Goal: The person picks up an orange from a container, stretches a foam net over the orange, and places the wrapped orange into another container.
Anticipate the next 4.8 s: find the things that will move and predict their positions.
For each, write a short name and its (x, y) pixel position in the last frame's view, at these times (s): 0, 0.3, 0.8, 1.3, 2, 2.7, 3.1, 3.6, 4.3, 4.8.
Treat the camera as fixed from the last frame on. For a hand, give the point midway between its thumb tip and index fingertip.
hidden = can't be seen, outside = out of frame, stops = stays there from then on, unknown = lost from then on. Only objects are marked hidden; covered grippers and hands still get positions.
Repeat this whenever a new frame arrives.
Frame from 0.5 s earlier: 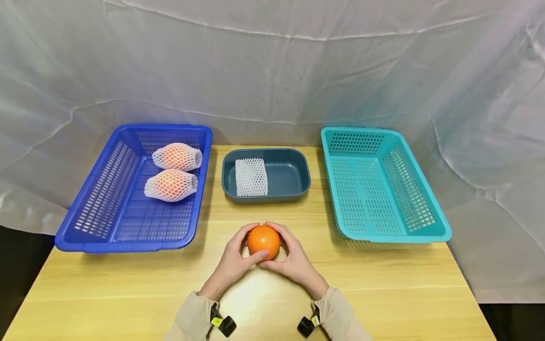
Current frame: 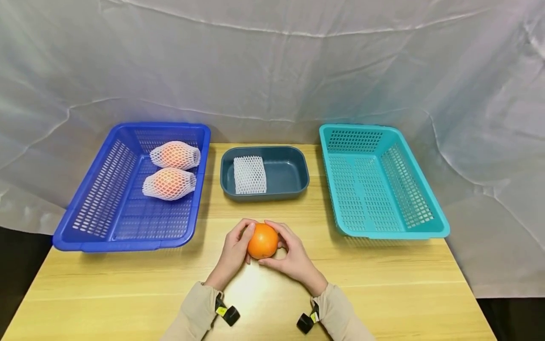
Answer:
left hand: (259, 226) (258, 223) (262, 234) (267, 240) (267, 239) (267, 238) (259, 227) (246, 191) (249, 175) (244, 165)
right hand: (264, 242) (264, 241) (267, 238) (267, 239) (284, 207) (272, 169) (266, 174) (266, 180) (268, 182) (267, 171)

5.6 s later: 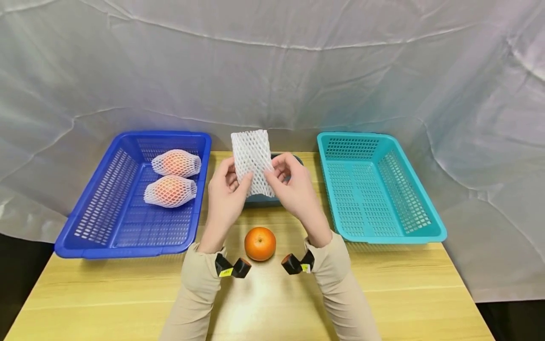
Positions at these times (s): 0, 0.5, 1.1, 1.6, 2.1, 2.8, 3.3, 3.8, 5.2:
white foam net sleeve: (253, 163) (257, 190) (258, 238) (267, 245) (257, 256) (257, 272) (265, 263) (258, 249) (260, 246)
left hand: (250, 167) (250, 208) (253, 244) (259, 246) (259, 246) (264, 240) (249, 238) (245, 226) (247, 227)
right hand: (271, 171) (286, 194) (277, 224) (287, 229) (279, 233) (265, 242) (270, 238) (270, 229) (273, 227)

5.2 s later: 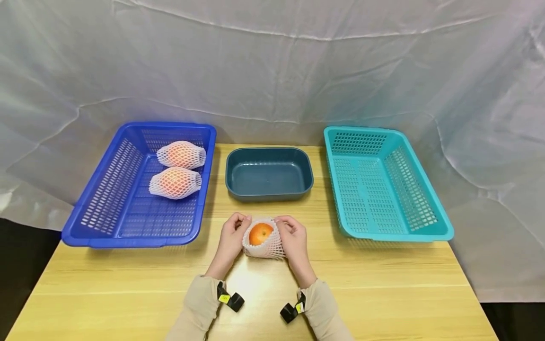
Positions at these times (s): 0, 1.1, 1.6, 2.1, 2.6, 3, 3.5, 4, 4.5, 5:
orange: (262, 237) (263, 237) (262, 237) (263, 237) (264, 236) (265, 237) (265, 238) (258, 231) (253, 228) (251, 229)
white foam net sleeve: (263, 240) (264, 240) (263, 241) (264, 239) (265, 240) (265, 240) (265, 240) (259, 232) (253, 227) (251, 228)
left hand: (251, 220) (250, 221) (245, 215) (269, 228) (272, 237) (270, 238) (269, 238) (265, 232) (258, 225) (253, 219)
right hand: (277, 221) (280, 219) (280, 219) (279, 219) (280, 219) (280, 221) (281, 223) (279, 217) (268, 222) (262, 231)

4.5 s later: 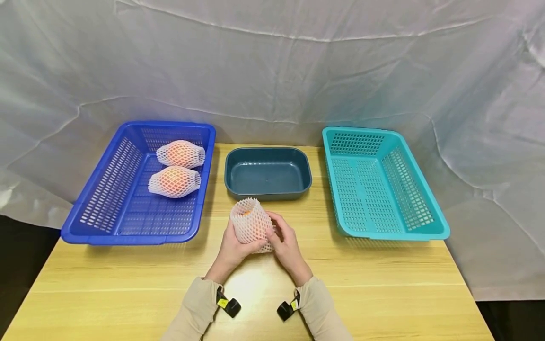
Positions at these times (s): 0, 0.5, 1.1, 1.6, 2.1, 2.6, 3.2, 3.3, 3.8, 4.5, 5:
orange: (252, 226) (250, 227) (252, 228) (256, 227) (255, 226) (249, 221) (240, 217) (240, 217) (243, 219) (256, 228) (260, 225)
white foam net sleeve: (252, 225) (250, 226) (250, 226) (254, 225) (254, 224) (249, 221) (240, 217) (240, 218) (243, 219) (257, 227) (263, 223)
left hand: (257, 224) (251, 218) (250, 220) (259, 224) (254, 219) (251, 220) (240, 215) (239, 215) (244, 215) (260, 229) (262, 224)
right hand: (266, 221) (260, 229) (259, 231) (263, 229) (264, 227) (266, 223) (265, 225) (263, 227) (270, 223) (262, 226) (271, 218)

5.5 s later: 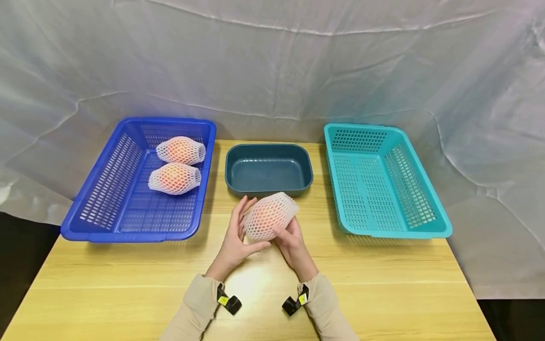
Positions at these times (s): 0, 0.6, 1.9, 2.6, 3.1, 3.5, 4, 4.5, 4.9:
orange: (269, 217) (281, 209) (281, 224) (279, 224) (269, 229) (264, 228) (267, 228) (276, 232) (279, 230)
white foam net sleeve: (270, 216) (283, 209) (282, 225) (278, 225) (268, 231) (262, 229) (267, 228) (277, 232) (282, 230)
left hand: (259, 220) (259, 221) (266, 236) (263, 224) (264, 230) (263, 228) (268, 229) (271, 234) (279, 242)
right hand: (276, 215) (290, 213) (286, 221) (283, 226) (277, 233) (293, 229) (280, 229) (277, 233) (282, 238)

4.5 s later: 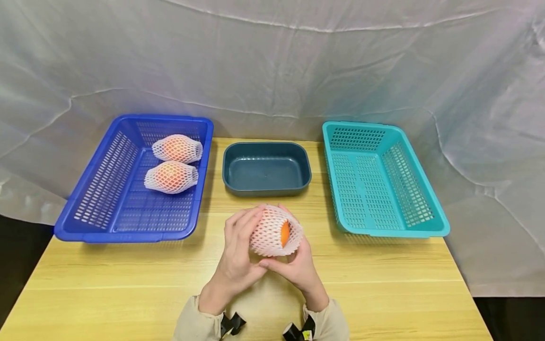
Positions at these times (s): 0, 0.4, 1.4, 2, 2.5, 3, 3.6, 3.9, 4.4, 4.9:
orange: (273, 232) (277, 229) (287, 216) (263, 238) (264, 254) (230, 235) (150, 184) (161, 207) (166, 212) hidden
white foam net sleeve: (275, 232) (280, 229) (288, 216) (263, 238) (264, 256) (228, 235) (154, 183) (164, 207) (168, 212) hidden
left hand: (268, 233) (277, 242) (268, 229) (259, 222) (265, 241) (230, 229) (162, 185) (166, 206) (171, 211) unknown
right hand: (274, 232) (280, 237) (295, 214) (267, 235) (266, 243) (277, 225) (273, 231) stops

